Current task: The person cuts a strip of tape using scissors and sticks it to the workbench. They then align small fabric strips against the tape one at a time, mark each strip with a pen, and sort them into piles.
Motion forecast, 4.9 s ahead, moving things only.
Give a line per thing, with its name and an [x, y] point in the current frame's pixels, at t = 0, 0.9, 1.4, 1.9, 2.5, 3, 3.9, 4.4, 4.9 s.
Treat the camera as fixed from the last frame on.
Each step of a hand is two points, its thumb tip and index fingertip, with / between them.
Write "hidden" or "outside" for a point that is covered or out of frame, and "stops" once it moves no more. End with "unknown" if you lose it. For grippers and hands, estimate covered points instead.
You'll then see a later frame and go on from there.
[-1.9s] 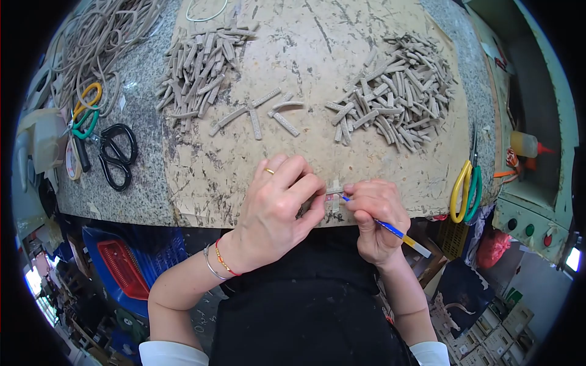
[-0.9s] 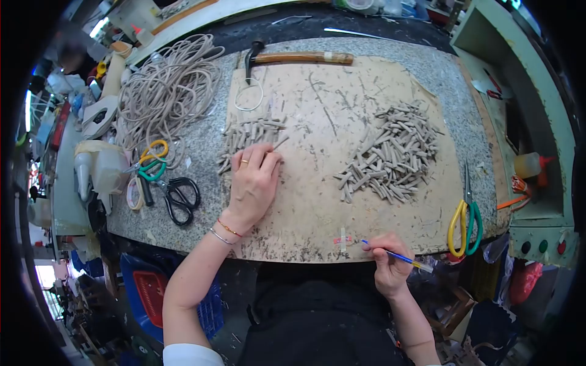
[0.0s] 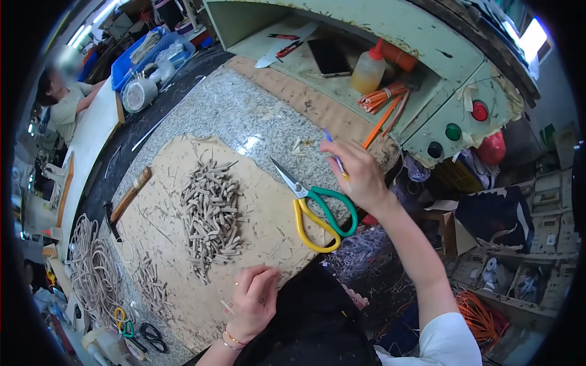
blue pen: [336, 156] [304, 289] [294, 297] [314, 288] [395, 218] [381, 203] hidden hidden hidden
crumpled whitish scrap: hidden hidden hidden hidden hidden [374, 215] [370, 204] [371, 210] [365, 204]
left hand: [274, 281]/[276, 272] [245, 272]/[258, 271] [243, 285]/[255, 284] [269, 291]/[271, 294] [349, 274]/[353, 262] [374, 207]/[367, 199] [363, 211]/[358, 214] [365, 214]/[361, 214] [359, 208]/[368, 193]
right hand: [330, 160]/[326, 151] [283, 302]/[273, 286] [271, 304]/[268, 293] [290, 294]/[282, 291] [406, 217]/[405, 217] [389, 207]/[387, 203] [379, 210]/[381, 202] [376, 216]/[379, 211] [364, 206]/[368, 201]

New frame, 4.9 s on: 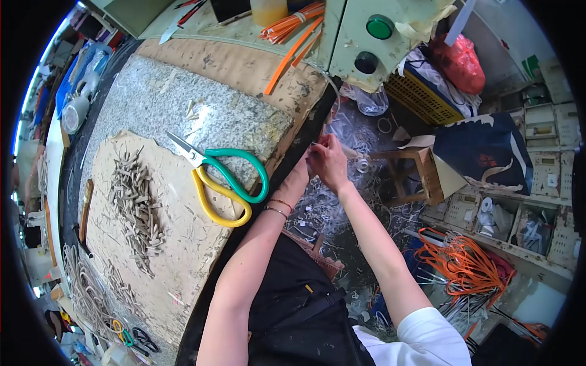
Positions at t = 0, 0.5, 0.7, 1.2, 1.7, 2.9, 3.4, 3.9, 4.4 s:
crumpled whitish scrap: [311, 154] [324, 161] [320, 158] [316, 159] [314, 164] [315, 170] [307, 177] [308, 180] [318, 170]
left hand: [304, 159]/[310, 139] [309, 162]/[312, 143] [310, 156]/[311, 140] [308, 164]/[306, 152] [301, 173]/[297, 153] [300, 179]/[305, 163] [294, 186]/[300, 169] [297, 187]/[301, 176] [304, 182]/[305, 165]
right hand: [311, 156]/[314, 149] [355, 156]/[355, 153] [330, 166]/[330, 163] [321, 162]/[323, 160] [332, 176]/[328, 168] [321, 184]/[314, 176] [313, 186]/[312, 176] [316, 193]/[318, 189] [350, 181]/[353, 178]

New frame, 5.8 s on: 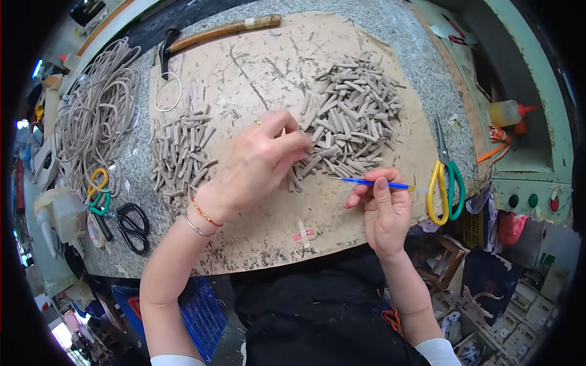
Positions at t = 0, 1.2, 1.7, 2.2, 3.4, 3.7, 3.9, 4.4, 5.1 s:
blue pen: [375, 184] [380, 210] [364, 235] [345, 246] [346, 245] [359, 241] [365, 234] [346, 247] [333, 255]
short grey fabric strip: [307, 154] [300, 224] [301, 224] [303, 229] hidden hidden [228, 178] stops
short grey fabric strip: hidden hidden hidden hidden hidden [288, 179] [292, 193] [303, 229] [297, 230]
short grey fabric strip: hidden hidden hidden hidden [282, 163] [260, 139] stops
left hand: [296, 155]/[305, 145] [289, 230]/[289, 225] [289, 225]/[288, 221] [289, 234]/[289, 229] [276, 175]/[273, 170] [280, 187]/[278, 184] [293, 235]/[294, 230] [291, 237]/[292, 231] [286, 238]/[285, 232]
right hand: [382, 179]/[367, 178] [357, 211]/[356, 203] [331, 230]/[330, 220] [308, 240]/[312, 232] [312, 245]/[316, 238] [326, 241]/[329, 235] [337, 232]/[336, 227] [310, 242]/[314, 233] [299, 246]/[305, 241]

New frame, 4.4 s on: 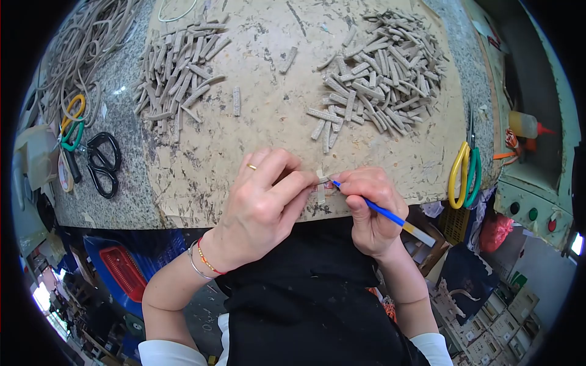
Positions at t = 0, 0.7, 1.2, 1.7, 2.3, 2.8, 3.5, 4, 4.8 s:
blue pen: [382, 211] [362, 219] [381, 216] [400, 209] [380, 215] [365, 219] [392, 211] [390, 212] [374, 219]
short grey fabric strip: [320, 181] [316, 181] [228, 111] stops
short grey fabric strip: hidden hidden [319, 135] [324, 183] [319, 182] [318, 182] [279, 148] [249, 123] [249, 123]
short grey fabric strip: hidden hidden hidden [305, 117] [305, 117] [305, 117] [282, 126] [318, 179] [317, 182]
left hand: [305, 189]/[311, 181] [297, 189]/[301, 180] [307, 140]/[310, 132] [307, 192]/[311, 184] [298, 192]/[299, 185] [297, 191]/[298, 184] [271, 130]/[268, 128] [300, 186]/[304, 178] [295, 192]/[297, 187]
right hand: [336, 197]/[343, 187] [318, 202]/[328, 197] [336, 206]/[342, 197] [360, 197]/[365, 186] [334, 197]/[342, 188] [320, 199]/[329, 196] [350, 196]/[353, 191] [347, 197]/[353, 189] [327, 197]/[336, 189]

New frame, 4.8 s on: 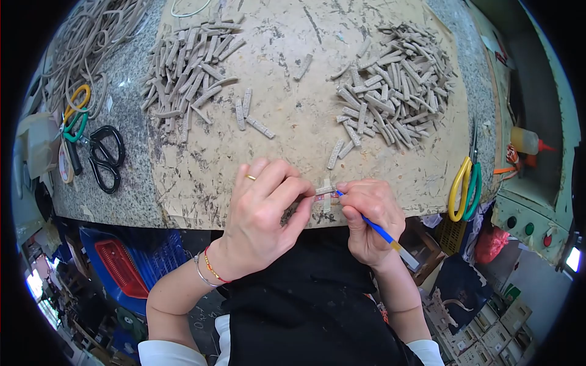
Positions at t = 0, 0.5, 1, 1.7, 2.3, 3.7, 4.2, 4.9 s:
blue pen: [378, 230] [376, 232] [401, 227] [382, 228] [376, 232] [373, 231] [430, 171] [387, 109]
short grey fabric strip: [324, 190] [326, 190] [299, 171] [263, 144] [263, 144] [263, 144] hidden hidden
short grey fabric strip: [335, 155] [335, 155] [321, 159] [328, 189] hidden [284, 123] hidden hidden
short grey fabric strip: [346, 150] [346, 150] [346, 150] [346, 150] [346, 150] [328, 189] [271, 95] hidden
left hand: [302, 199]/[305, 195] [298, 196]/[301, 191] [306, 167]/[304, 159] [306, 198]/[310, 193] [298, 187]/[299, 184] [305, 196]/[309, 191] [263, 104]/[266, 87] [282, 50]/[296, 32]
right hand: [333, 206]/[343, 199] [331, 217]/[339, 211] [364, 214]/[366, 207] [337, 207]/[346, 201] [331, 216]/[340, 212] [329, 211]/[338, 205] [408, 147]/[408, 133] [344, 117]/[365, 75]

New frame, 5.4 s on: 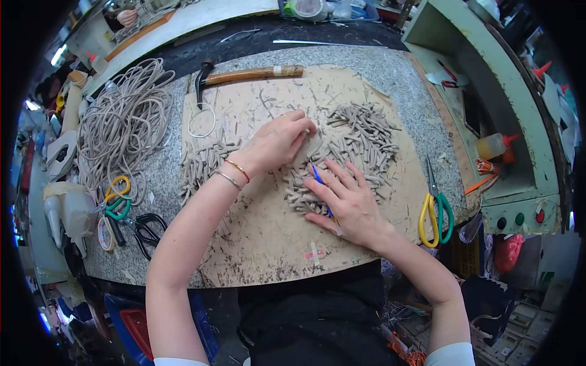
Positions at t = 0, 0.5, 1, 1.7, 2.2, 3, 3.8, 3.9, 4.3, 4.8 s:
blue pen: [325, 197] [324, 181] [330, 203] [335, 212] [363, 256] [351, 263] [365, 257] [367, 251] [354, 259] [351, 265]
short grey fabric strip: hidden hidden hidden [275, 200] [315, 246] [312, 249] [255, 219] [248, 215] stops
short grey fabric strip: hidden hidden hidden hidden [283, 204] [283, 204] [287, 219] [314, 251] stops
left hand: [303, 136]/[309, 134] [279, 105]/[278, 103] [264, 184]/[274, 171] [266, 210]/[266, 204] [300, 253]/[301, 247] [298, 256]/[299, 250] [278, 222]/[278, 218] [298, 252]/[301, 248] stops
right hand: [310, 216]/[308, 181] [311, 199]/[307, 165] [320, 212]/[310, 187] [317, 203]/[312, 189] [334, 251]/[334, 243] [318, 260]/[322, 253] [337, 253]/[337, 250] [342, 250]/[342, 245] [323, 254]/[325, 248] [317, 259]/[322, 254]

